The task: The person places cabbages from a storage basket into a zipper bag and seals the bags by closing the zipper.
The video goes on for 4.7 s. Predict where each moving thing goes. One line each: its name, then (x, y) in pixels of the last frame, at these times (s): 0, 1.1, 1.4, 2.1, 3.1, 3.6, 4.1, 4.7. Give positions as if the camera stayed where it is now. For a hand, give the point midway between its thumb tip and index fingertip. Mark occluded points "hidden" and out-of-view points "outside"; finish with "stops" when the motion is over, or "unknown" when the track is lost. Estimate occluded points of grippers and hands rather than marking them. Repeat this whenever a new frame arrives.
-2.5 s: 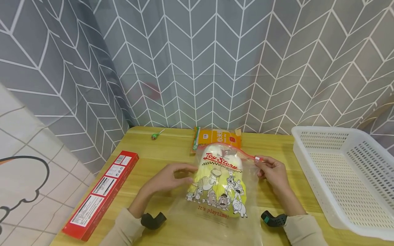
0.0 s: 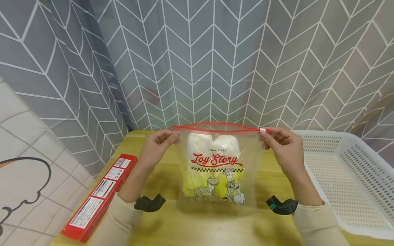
Toy Story zipper bag with cabbages: (217, 168) (210, 166) (207, 170) (204, 171) (206, 176) stops
left hand: (176, 137) (168, 132) (169, 136) (179, 121) (231, 133) (232, 140) stops
right hand: (261, 134) (260, 132) (252, 136) (242, 132) (238, 136) stops

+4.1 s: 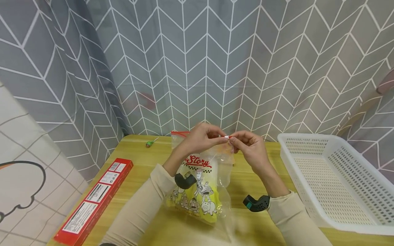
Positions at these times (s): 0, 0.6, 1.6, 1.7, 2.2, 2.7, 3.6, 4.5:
Toy Story zipper bag with cabbages: (199, 179) (200, 179) (204, 180) (204, 180) (205, 178) (205, 179) (210, 179) (215, 179)
left hand: (226, 140) (224, 140) (227, 144) (227, 144) (225, 142) (225, 142) (218, 139) (209, 140)
right hand: (229, 139) (231, 138) (236, 141) (238, 140) (240, 138) (234, 138) (245, 136) (251, 139)

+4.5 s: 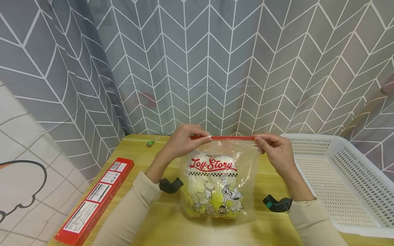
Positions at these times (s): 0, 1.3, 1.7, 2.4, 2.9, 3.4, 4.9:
left hand: (210, 140) (205, 144) (202, 144) (195, 143) (191, 141) (186, 140) (196, 155)
right hand: (253, 139) (249, 144) (251, 145) (253, 144) (253, 143) (254, 143) (246, 161)

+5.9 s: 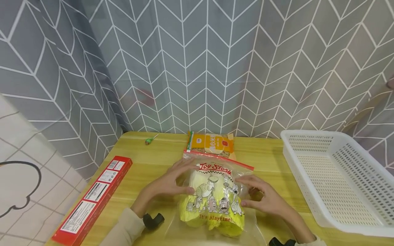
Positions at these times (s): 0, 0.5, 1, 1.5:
Toy Story zipper bag with cabbages: (214, 197) (212, 202) (211, 203) (210, 205)
left hand: (195, 180) (191, 187) stops

